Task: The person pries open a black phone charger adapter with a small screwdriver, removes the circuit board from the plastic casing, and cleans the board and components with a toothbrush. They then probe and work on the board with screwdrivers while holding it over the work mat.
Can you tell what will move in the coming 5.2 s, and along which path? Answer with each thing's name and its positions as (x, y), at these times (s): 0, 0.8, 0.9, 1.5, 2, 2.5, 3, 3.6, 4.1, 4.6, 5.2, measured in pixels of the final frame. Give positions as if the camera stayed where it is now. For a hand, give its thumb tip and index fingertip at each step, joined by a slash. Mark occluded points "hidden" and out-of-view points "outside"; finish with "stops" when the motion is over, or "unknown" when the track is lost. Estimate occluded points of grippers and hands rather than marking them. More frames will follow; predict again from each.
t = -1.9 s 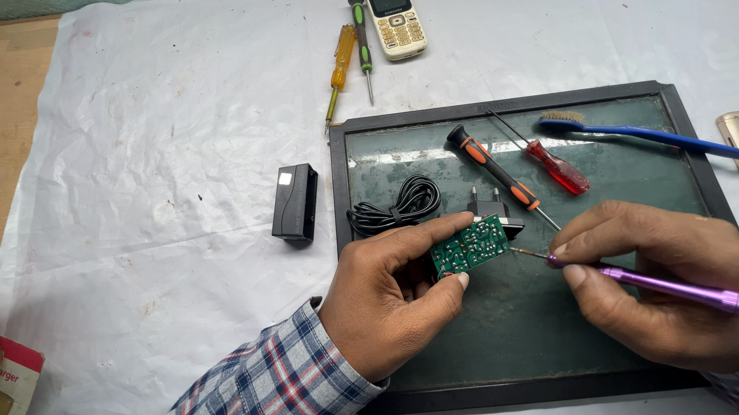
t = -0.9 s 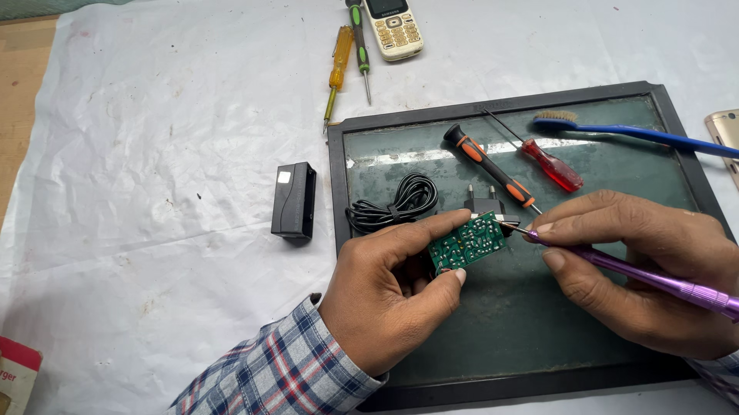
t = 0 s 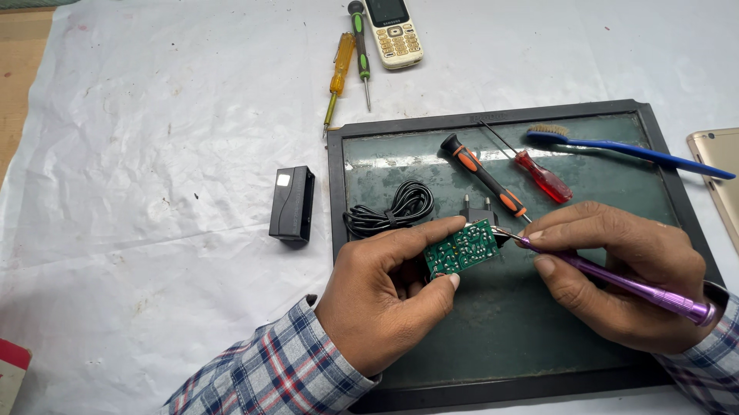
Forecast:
green charger circuit board: (462, 249) (460, 251) (459, 251) (461, 256) (459, 250) (462, 257) (464, 255) (471, 259) (474, 279) (472, 283) (467, 286)
left hand: (452, 285)/(462, 228) (450, 287)/(458, 229) (452, 286)/(460, 228) (450, 291)/(459, 234) (452, 284)/(460, 229) (449, 292)/(431, 210) (450, 283)/(441, 231) (442, 265)/(442, 252) (470, 316)/(460, 255) (466, 327)/(470, 260) (474, 340)/(451, 264)
right hand: (544, 266)/(539, 238) (539, 271)/(533, 244) (537, 271)/(531, 244) (544, 279)/(536, 251) (545, 272)/(539, 246) (551, 273)/(545, 243) (559, 268)/(543, 240) (555, 272)/(538, 245) (555, 274)/(539, 245) (553, 267)/(533, 243) (555, 276)/(534, 248)

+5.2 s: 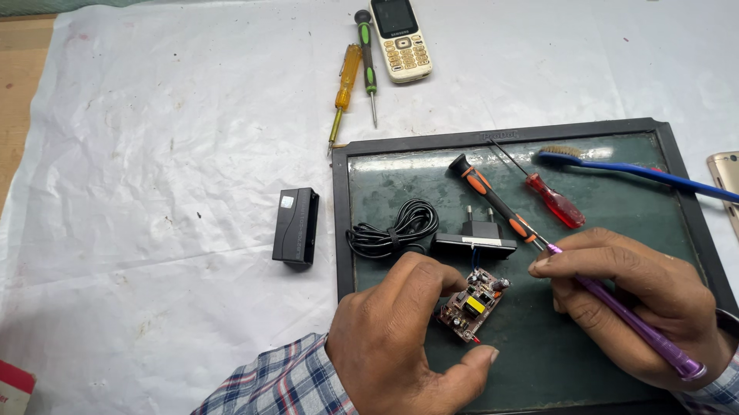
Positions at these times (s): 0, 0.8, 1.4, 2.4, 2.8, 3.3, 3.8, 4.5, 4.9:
purple screwdriver: (610, 301) (608, 301) (608, 302) (626, 299) (629, 306) (621, 333) (619, 347) (611, 344) (617, 316)
left hand: (479, 360)/(457, 282) (478, 349)/(457, 280) (472, 349)/(461, 283) (469, 354)/(474, 290) (468, 347)/(474, 300) (464, 337)/(476, 310) (467, 331)/(474, 310) (465, 331)/(474, 305) (456, 329)/(461, 291)
right hand: (564, 293)/(542, 264) (563, 291)/(542, 263) (563, 293)/(541, 262) (570, 305)/(555, 290) (569, 310)/(550, 291) (567, 321)/(542, 296) (561, 328)/(530, 303) (549, 324)/(523, 298) (565, 297)/(545, 265)

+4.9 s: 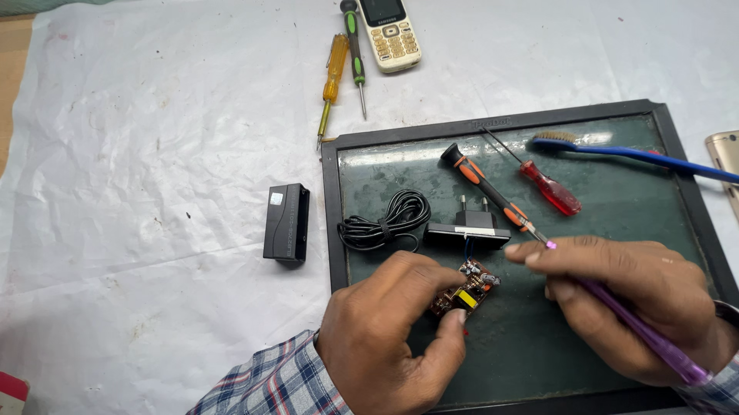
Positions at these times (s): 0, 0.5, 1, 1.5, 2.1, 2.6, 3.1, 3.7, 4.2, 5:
green charger circuit board: (465, 293) (461, 294) (455, 287) (454, 286) (457, 288) (458, 281) (441, 272) (438, 266) (438, 266) (442, 269)
purple screwdriver: (614, 303) (655, 185) (531, 184) (519, 203) stops
red-handled screwdriver: (537, 178) (537, 178) (537, 178) (533, 179) (595, 145) (644, 152) (653, 213) (592, 183) (587, 201) (615, 317)
left hand: (454, 321)/(458, 283) (438, 310)/(433, 287) (451, 307)/(437, 267) (418, 303)/(419, 277) (471, 316)/(441, 269) (464, 289)/(443, 273) (422, 253)/(429, 250) (420, 244)/(438, 250) (421, 246)/(435, 249) (427, 249)/(455, 255)
right hand: (564, 285)/(543, 253) (569, 220)/(566, 218) (516, 213)/(554, 218) (528, 197)/(556, 192) (584, 180)/(588, 179) (648, 165)/(641, 151) (676, 168)/(633, 195) (565, 190)/(572, 173) (555, 202)/(570, 192) (556, 307)/(544, 273)

